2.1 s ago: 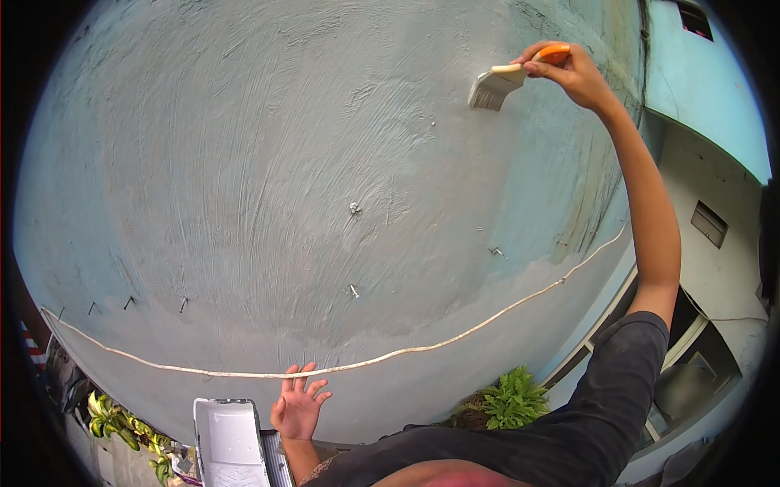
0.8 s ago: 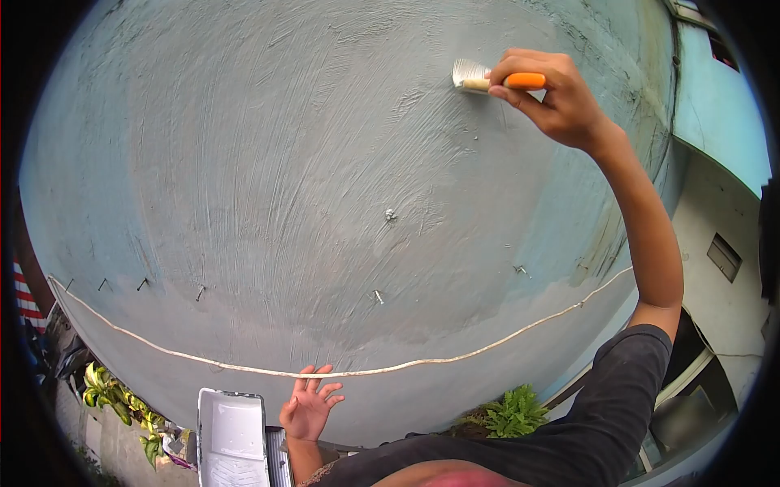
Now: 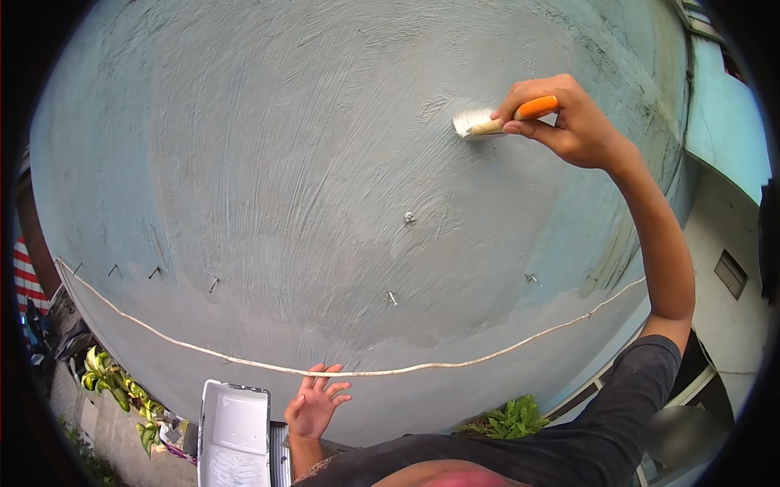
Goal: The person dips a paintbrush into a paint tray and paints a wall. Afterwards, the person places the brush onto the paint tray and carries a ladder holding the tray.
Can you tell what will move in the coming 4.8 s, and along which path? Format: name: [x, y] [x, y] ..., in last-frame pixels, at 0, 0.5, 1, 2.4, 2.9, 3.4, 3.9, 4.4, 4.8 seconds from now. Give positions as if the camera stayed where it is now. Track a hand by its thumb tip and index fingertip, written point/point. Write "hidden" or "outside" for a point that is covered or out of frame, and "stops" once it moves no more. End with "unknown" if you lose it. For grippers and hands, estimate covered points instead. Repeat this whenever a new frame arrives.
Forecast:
paintbrush with orange handle: [494, 122] [473, 188] [453, 247] [598, 122] [659, 87] [576, 224] [637, 127] [512, 312] [632, 181]
right hand: [508, 126]/[508, 120] outside [464, 261]/[463, 253] [612, 136]/[608, 130] [643, 79]/[640, 74] [584, 227]/[583, 219] [618, 117]/[617, 111] [523, 320]/[522, 316] [607, 160]/[607, 155]

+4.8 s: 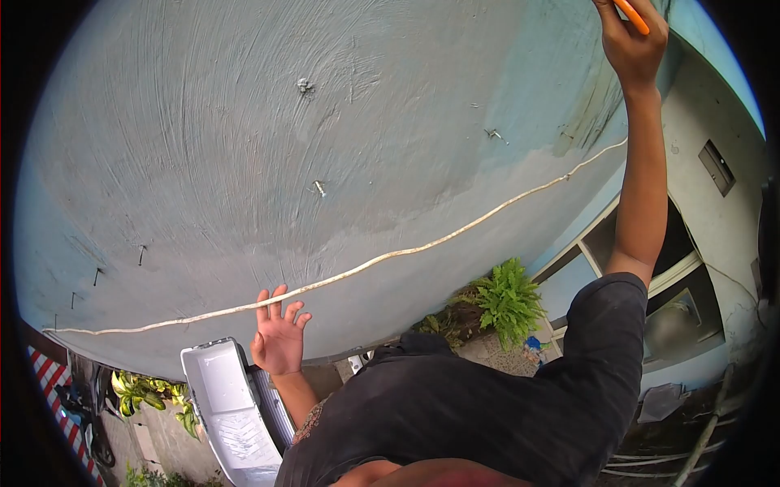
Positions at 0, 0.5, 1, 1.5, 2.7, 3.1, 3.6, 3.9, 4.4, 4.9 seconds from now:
paintbrush with orange handle: [626, 11] [428, 214] [449, 64] [394, 222] [379, 93] outside [348, 166] hidden [358, 128] outside
right hand: outside [446, 230]/[442, 228] [464, 89]/[458, 83] [409, 230]/[406, 227] [400, 100]/[395, 90] outside [360, 178]/[361, 164] unknown

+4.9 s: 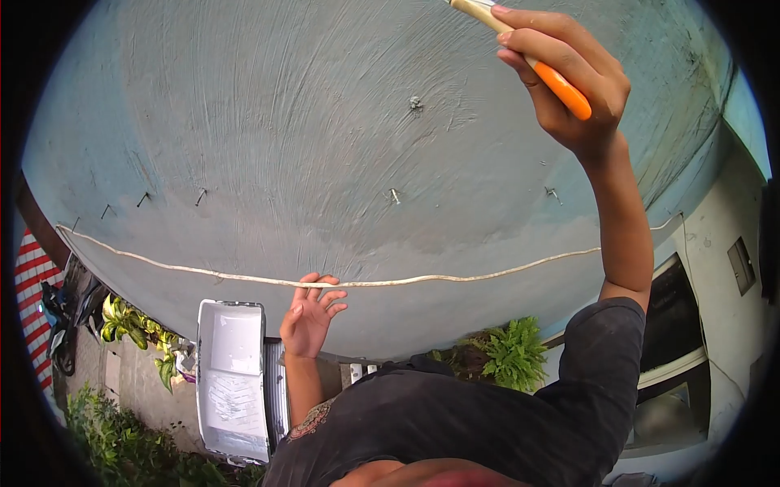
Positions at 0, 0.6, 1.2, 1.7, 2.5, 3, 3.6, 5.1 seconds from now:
paintbrush with orange handle: [502, 27] [492, 64] [609, 118] [694, 116] [549, 226] [483, 262] [492, 250] [439, 217]
right hand: [495, 55]/[501, 42] [508, 65]/[510, 58] [619, 139]/[620, 134] [668, 99]/[669, 90] [554, 247]/[557, 241] [492, 272]/[490, 269] [499, 265]/[498, 262] [447, 246]/[443, 243]

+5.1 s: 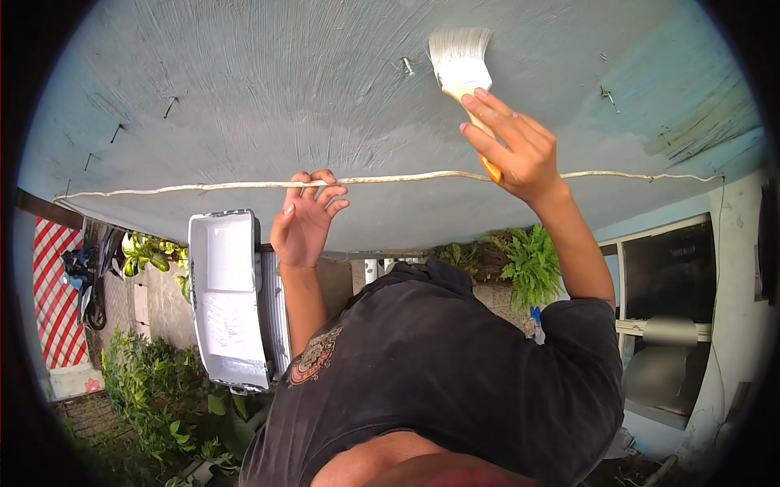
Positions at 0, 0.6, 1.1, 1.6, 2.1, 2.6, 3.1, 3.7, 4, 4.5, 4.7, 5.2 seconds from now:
paintbrush with orange handle: [469, 95] [469, 61] [382, 149] [367, 47] [329, 108] [284, 119] [303, 50] [456, 130] [454, 133] [424, 132] [402, 129] [329, 113]
left hand: [287, 209]/[309, 170] [286, 212]/[308, 175] [292, 206]/[311, 180] [293, 205]/[311, 179] [292, 201]/[311, 179] [284, 195]/[309, 178] [288, 197]/[313, 174] [283, 197]/[308, 148] [281, 193]/[307, 143] [305, 193]/[312, 156] [332, 201]/[329, 180] [320, 206]/[331, 208]
right hand: [478, 134]/[474, 129] [483, 85]/[483, 77] [390, 165]/[388, 161] [394, 90]/[388, 82] [338, 116]/[338, 109] [299, 153]/[302, 145] [320, 109]/[320, 93] [471, 151]/[474, 140] [470, 152]/[471, 142] [451, 146]/[451, 136] [440, 142]/[437, 129] [376, 109]/[372, 99]

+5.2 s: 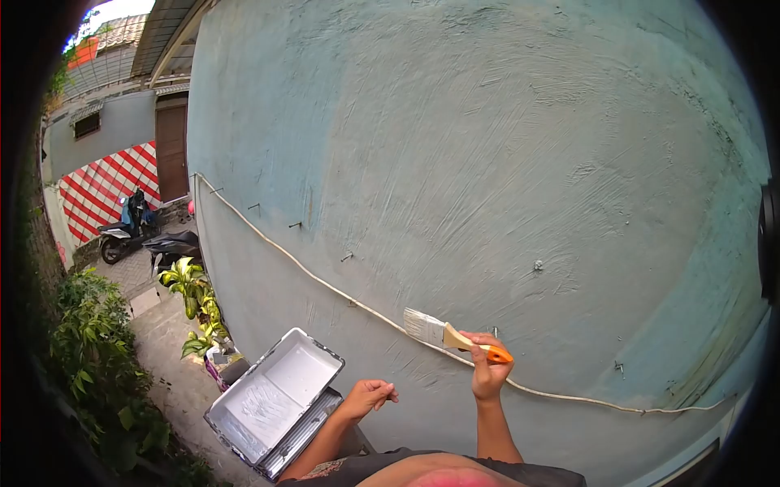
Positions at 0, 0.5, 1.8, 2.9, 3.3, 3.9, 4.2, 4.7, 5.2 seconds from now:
paintbrush with orange handle: [452, 337] [443, 327] [400, 331] [306, 392] [284, 416] stops
left hand: [391, 388]/[395, 393] [391, 387]/[399, 389] [362, 428]/[362, 433] [246, 482]/[250, 478] [233, 480]/[235, 467] [232, 481]/[239, 468] [233, 483]/[240, 470] [235, 486]/[240, 472] outside/[236, 475]
right hand: [473, 347]/[474, 341] [465, 333]/[463, 328] [418, 329]/[414, 324] [328, 405]/[321, 401] [308, 432]/[297, 434] [354, 396]/[346, 393] [342, 392]/[333, 392] [340, 403]/[334, 395] [340, 404]/[334, 395]

